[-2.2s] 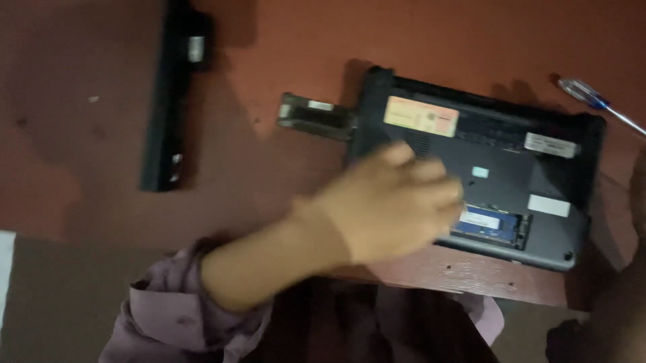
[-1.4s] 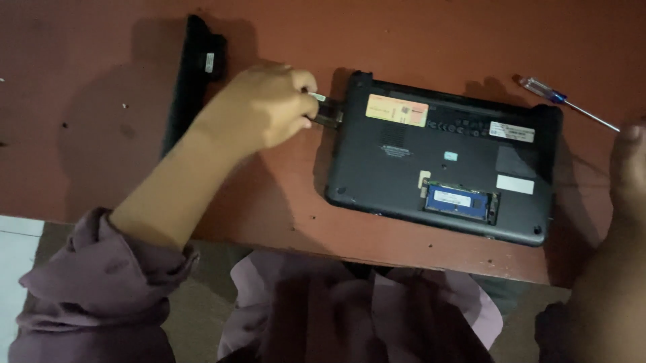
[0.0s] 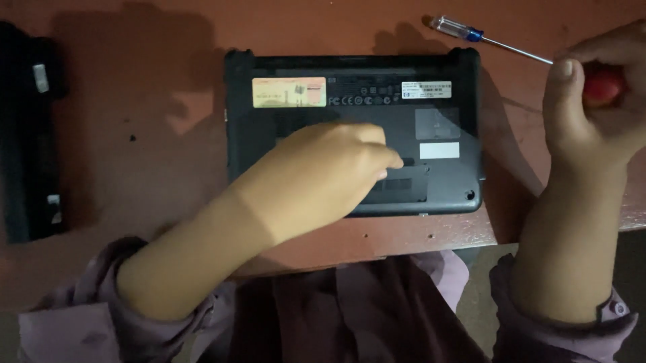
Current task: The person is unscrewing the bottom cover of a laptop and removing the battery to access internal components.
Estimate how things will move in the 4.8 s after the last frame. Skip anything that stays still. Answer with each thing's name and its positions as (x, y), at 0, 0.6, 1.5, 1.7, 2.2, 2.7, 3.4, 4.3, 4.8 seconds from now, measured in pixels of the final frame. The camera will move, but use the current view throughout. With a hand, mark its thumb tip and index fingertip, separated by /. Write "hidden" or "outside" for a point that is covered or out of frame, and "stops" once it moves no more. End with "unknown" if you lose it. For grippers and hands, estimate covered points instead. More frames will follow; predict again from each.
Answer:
black vented memory cover: (398, 185) (387, 178) (380, 185) (380, 185) (386, 188) (385, 183) (378, 180) stops
yellow screwdriver with red cap: (601, 87) (594, 109) (452, 233) (442, 240) (415, 262) (449, 233) (526, 168) (505, 160) (488, 159)
left hand: (369, 169)/(390, 174) (394, 191)/(411, 163) (322, 193)/(334, 169) (319, 197)/(333, 163) (383, 243)/(363, 189) (400, 277)/(384, 196) (394, 222)/(402, 191) (372, 214)/(383, 189) (372, 211)/(381, 192)
right hand: (563, 58)/(567, 59) (565, 95)/(562, 85) (408, 238)/(434, 173) (412, 238)/(432, 175) (411, 244)/(418, 191) (530, 266)/(540, 221) (545, 181)/(523, 177) (529, 173)/(499, 166) (394, 199)/(470, 172)

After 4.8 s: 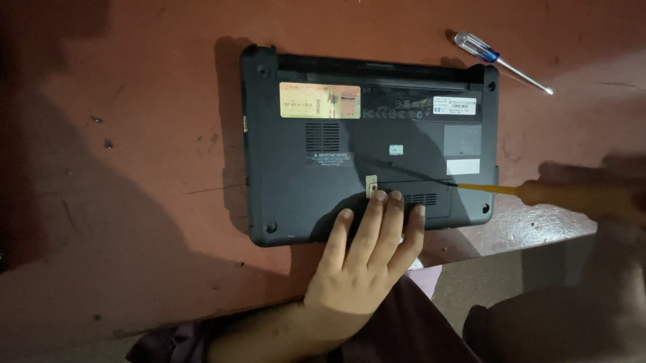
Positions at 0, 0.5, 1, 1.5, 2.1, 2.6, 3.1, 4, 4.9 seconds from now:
yellow screwdriver with red cap: (560, 195) (556, 191) (562, 193) (558, 189) (572, 193) (560, 185) (559, 181) (556, 197) (538, 179)
right hand: (445, 224)/(540, 206) (514, 230)/(519, 199) (535, 216)/(520, 178) (606, 191)/(606, 184) (617, 210)/(611, 158) (615, 193)/outside (590, 184)/(603, 155) (645, 291)/(595, 187) (564, 186)/(536, 175)

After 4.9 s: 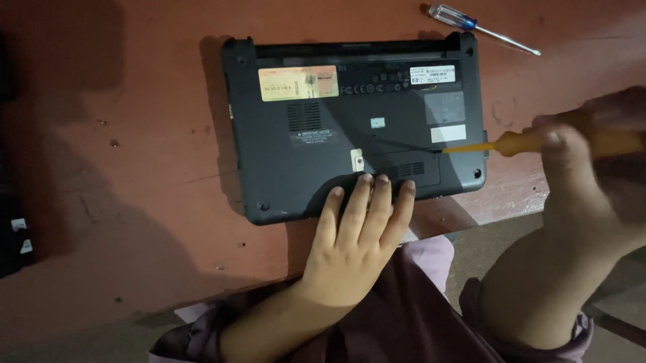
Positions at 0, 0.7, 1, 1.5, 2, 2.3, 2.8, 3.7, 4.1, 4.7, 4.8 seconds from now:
yellow screwdriver with red cap: (530, 142) (497, 151) (458, 151) (452, 147) (439, 139) (420, 159) (411, 160) (432, 121) (427, 150) (411, 147) (415, 142)
right hand: (554, 145)/(529, 139) (512, 152)/(511, 120) (439, 155)/(485, 116) (500, 166)/(508, 100) (475, 156)/(475, 91) (434, 185)/(462, 113) (415, 177)/(422, 110) (472, 107)/(447, 73) (390, 171)/(425, 125) (392, 153)/(423, 111) (447, 160)/(438, 95)

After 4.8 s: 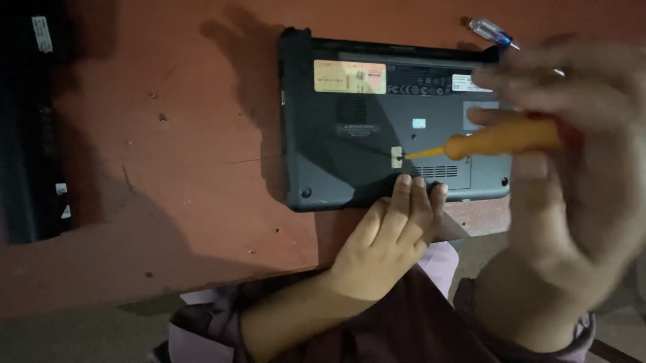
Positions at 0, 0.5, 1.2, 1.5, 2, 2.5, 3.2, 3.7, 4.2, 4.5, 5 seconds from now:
yellow screwdriver with red cap: (495, 139) (500, 142) (491, 162) (529, 162) (549, 159) (555, 162) (562, 269) (548, 268) (539, 255) (538, 250) (536, 248)
small laptop screw: (153, 96) (153, 96) (153, 96) hidden hidden hidden (445, 263) (457, 269) (439, 241) (429, 232) (405, 217)
left hand: (428, 211)/(440, 185) (433, 205)/(440, 187) (429, 218)/(441, 192) (422, 266)/(435, 214) (136, 146)/(167, 113) (164, 129)/(178, 107) (418, 254)/(401, 241) (427, 259)/(408, 252) (421, 242)/(433, 240) (416, 237)/(424, 226) (409, 236)/(407, 224)
right hand: (534, 156)/(519, 97) (563, 158)/(536, 79) (493, 179)/(516, 128) (580, 166)/(557, 135) (606, 182)/(586, 156) (615, 171)/(588, 156) (623, 283)/(606, 261) (631, 308)/(586, 256) (632, 299)/(636, 257) (632, 299)/(637, 253) (633, 302)/(628, 257)

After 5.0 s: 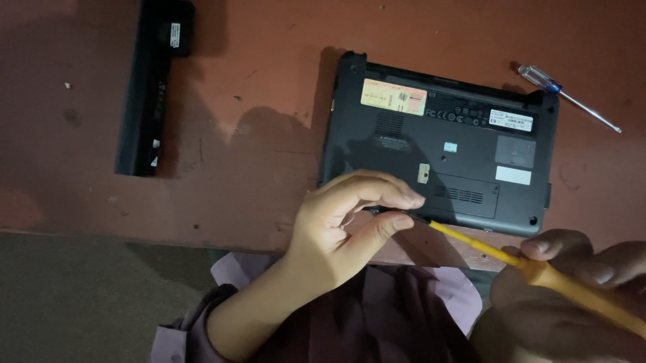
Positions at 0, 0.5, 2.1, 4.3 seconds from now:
yellow screwdriver with red cap: (545, 275) outside outside (628, 237)
small laptop screw: (417, 218) (529, 234) (543, 206) (532, 221)
left hand: (410, 221)/(409, 206) (381, 219)/(373, 156) stops
right hand: (644, 349)/(637, 295) outside outside/(624, 237) outside/(630, 223)

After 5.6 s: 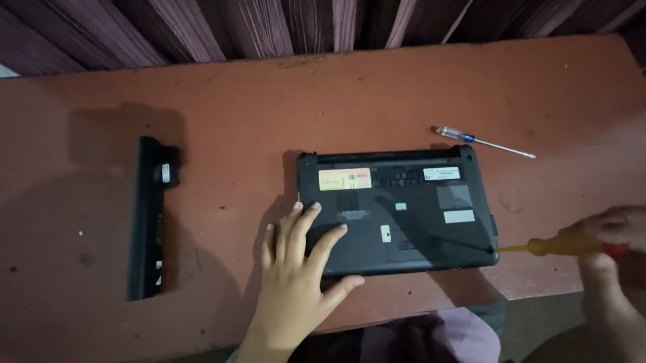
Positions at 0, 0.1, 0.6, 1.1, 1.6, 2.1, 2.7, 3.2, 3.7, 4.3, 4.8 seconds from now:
yellow screwdriver with red cap: (560, 246) (561, 243) (567, 249) (559, 242) (572, 249) (561, 247) (573, 248) (580, 253) (566, 249) (579, 242) (560, 246)
left hand: (364, 277)/(342, 230) (364, 275)/(343, 229) (364, 277)/(344, 230) (363, 279)/(344, 230) (362, 277)/(341, 228) (362, 277)/(341, 228) (364, 278)/(344, 229) (362, 280)/(343, 230) (364, 281)/(342, 231) (249, 235)/(253, 206) (216, 221)/(224, 208)
right hand: (583, 245)/(566, 227) (611, 248)/(575, 227) (589, 252)/(601, 236) (572, 242)/(595, 220) (584, 250)/(602, 233) (569, 248)/(582, 238) (599, 262)/(600, 208) (570, 264)/(577, 225) (605, 251)/(593, 217) (545, 240)/(583, 225) (577, 244)/(573, 216)

